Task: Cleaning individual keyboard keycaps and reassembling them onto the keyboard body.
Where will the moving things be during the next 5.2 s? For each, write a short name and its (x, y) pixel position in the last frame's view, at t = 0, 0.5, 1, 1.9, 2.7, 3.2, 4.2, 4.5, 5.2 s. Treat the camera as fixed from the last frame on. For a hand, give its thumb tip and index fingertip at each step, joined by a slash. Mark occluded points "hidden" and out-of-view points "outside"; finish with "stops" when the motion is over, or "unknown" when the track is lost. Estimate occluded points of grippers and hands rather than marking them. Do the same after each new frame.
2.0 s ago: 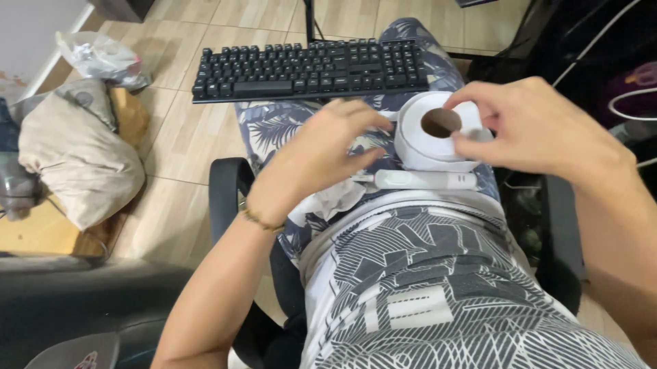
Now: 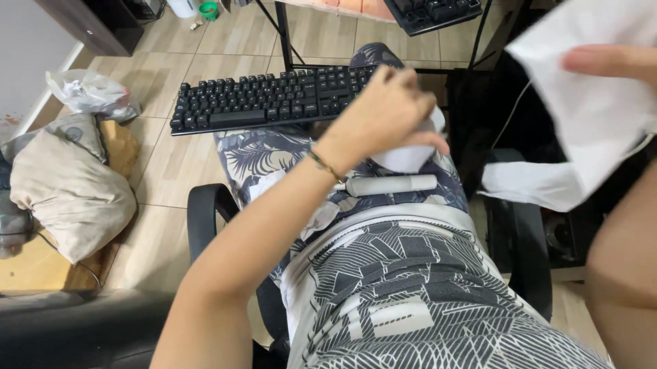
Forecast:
toilet paper roll: (409, 150) (410, 152) (306, 188) stops
folded sheet of white toilet paper: hidden (438, 96) (413, 115) (384, 134) (338, 158) (339, 112) (304, 115) (315, 129) (316, 141)
left hand: (446, 152)/(415, 116) (442, 157)/(420, 133) (365, 140)/(374, 110) (335, 152)/(340, 109) (247, 108)/(262, 101) (280, 122)/(316, 113) (299, 141)/(286, 90) (311, 156)/(312, 103) (304, 128)/(315, 117)

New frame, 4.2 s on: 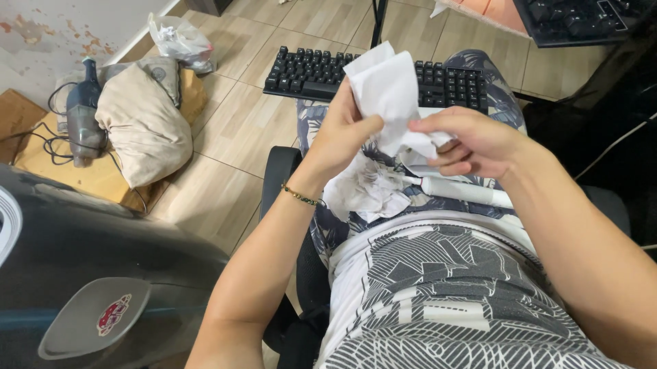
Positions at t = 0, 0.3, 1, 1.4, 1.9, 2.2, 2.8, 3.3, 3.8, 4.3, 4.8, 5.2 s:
folded sheet of white toilet paper: (388, 97) (397, 113) (391, 126) (393, 114) (401, 98) (405, 91) (402, 90) (416, 92) (408, 102) (405, 103) (406, 105) (408, 109)
black keycap: hidden hidden (405, 99) (409, 113) (410, 107) (410, 104) (415, 109) (418, 104) (420, 98) (423, 105) (414, 117) (409, 122)
left hand: (376, 122)/(376, 70) (384, 139)/(398, 87) (385, 110)/(396, 102) (385, 111)/(402, 98) (392, 118)/(393, 65) (392, 116)/(393, 63) (387, 114)/(388, 60) (397, 126)/(404, 67) (400, 121)/(402, 64) (394, 120)/(379, 50) (397, 124)/(385, 53) (400, 125)/(389, 52)
right hand: (419, 125)/(424, 149) (429, 78)/(402, 114) (407, 113)/(410, 91) (412, 125)/(408, 108) (418, 115)/(421, 107) (418, 106)/(413, 110) (425, 109)/(422, 114) (424, 111)/(425, 107) (421, 107)/(428, 87) (420, 111)/(428, 93) (420, 127)/(418, 114) (420, 130)/(413, 116)

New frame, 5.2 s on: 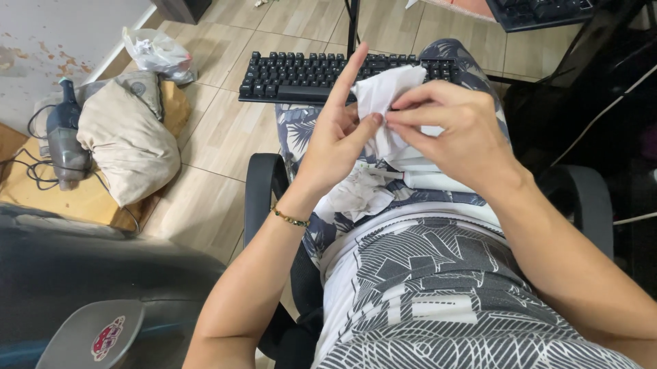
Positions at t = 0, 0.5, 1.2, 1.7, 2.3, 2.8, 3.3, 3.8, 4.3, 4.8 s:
folded sheet of white toilet paper: (384, 105) (378, 108) (383, 110) (381, 110) (384, 119) (375, 120) (374, 121) (382, 120) (373, 137) (333, 141)
black keycap: (387, 118) (388, 112) (400, 106) (401, 111) (391, 127) (415, 112) (408, 118) (397, 118) (413, 113) (411, 117)
left hand: (378, 122)/(360, 50) (370, 123)/(390, 99) (381, 129)/(391, 89) (378, 130)/(385, 90) (376, 145)/(397, 108) (361, 135)/(376, 100) (360, 136)/(379, 101) (371, 146)/(389, 98) (359, 158)/(378, 109) (332, 154)/(332, 127)
right hand: (398, 125)/(390, 112) (399, 128)/(388, 113) (401, 111)/(402, 110) (403, 112)/(396, 106) (391, 129)/(392, 125) (417, 126)/(416, 101) (414, 133)/(409, 108) (399, 123)/(397, 120) (404, 115)/(411, 107) (411, 123)/(415, 108)

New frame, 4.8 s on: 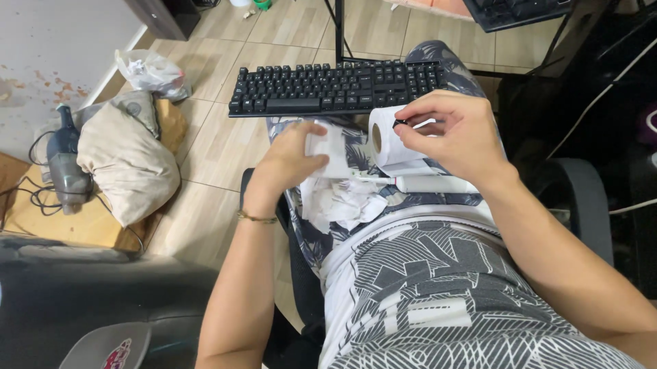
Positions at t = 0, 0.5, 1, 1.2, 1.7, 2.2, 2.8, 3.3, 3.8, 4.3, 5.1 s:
folded sheet of white toilet paper: (327, 150) (319, 176) (312, 202) (312, 202) (312, 202) (312, 202) (312, 202) hidden hidden hidden hidden
black keycap: (398, 124) (429, 92) outside outside outside outside outside outside outside outside outside
left hand: (325, 163)/(324, 137) (401, 124)/(405, 86) outside outside outside outside outside outside outside outside outside
right hand: (398, 129)/(401, 115) (430, 100)/(437, 78) outside outside outside outside outside outside outside outside outside

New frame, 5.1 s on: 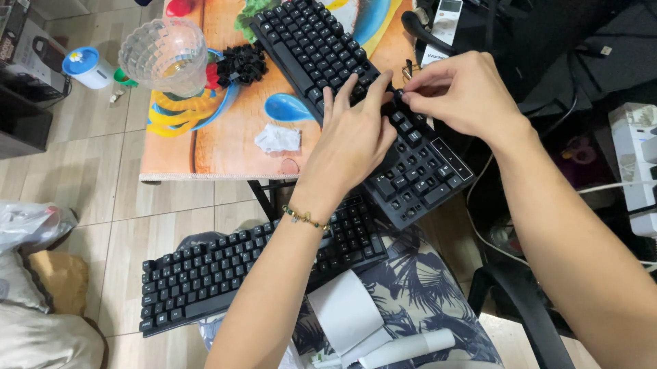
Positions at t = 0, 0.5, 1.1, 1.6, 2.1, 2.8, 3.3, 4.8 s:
black keycap: (399, 94) (402, 98) (407, 99) (415, 106) (414, 109) (411, 111) hidden hidden
left hand: (385, 124)/(386, 73) (386, 116)/(392, 60) (390, 109)/(398, 58) (409, 109)/(413, 62) (402, 105)/(422, 64) (404, 104)/(418, 87) (406, 98)/(407, 92) (293, 358)/(287, 357)
right hand: (414, 102)/(411, 89) (415, 107)/(407, 89) (422, 108)/(408, 92) (429, 108)/(420, 99) (429, 115)/(423, 104) (429, 119)/(419, 107) (427, 114)/(418, 108) (387, 322)/(360, 304)

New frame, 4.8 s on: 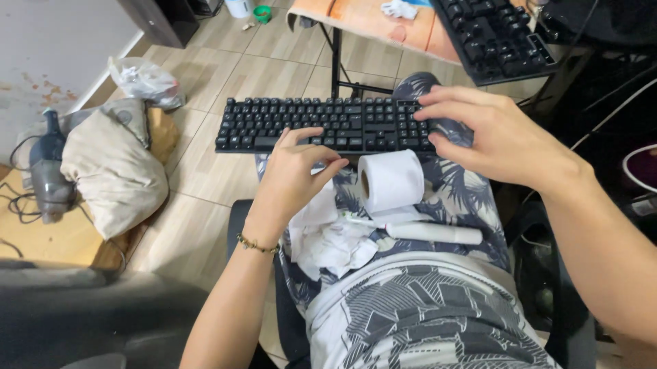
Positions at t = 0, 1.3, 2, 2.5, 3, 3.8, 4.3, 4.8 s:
white electric toothbrush: (424, 232) (459, 209) (488, 168) (474, 149) (473, 159) (438, 203) (431, 219) (424, 217)
black keycap: hidden hidden hidden hidden hidden (365, 146) (373, 173) (368, 180)
left hand: (342, 167)/(336, 166) (342, 198)/(340, 184) (390, 81)/(401, 66) outside outside (359, 148)/(366, 130) (365, 175)/(373, 156) (366, 183)/(370, 165)
right hand: (438, 140)/(422, 116) (470, 239)/(455, 204) (501, 186)/(478, 179) (482, 158)/(452, 144) (481, 165)/(452, 148) (438, 219)/(427, 191) (433, 232)/(436, 252) (425, 237)/(427, 237)

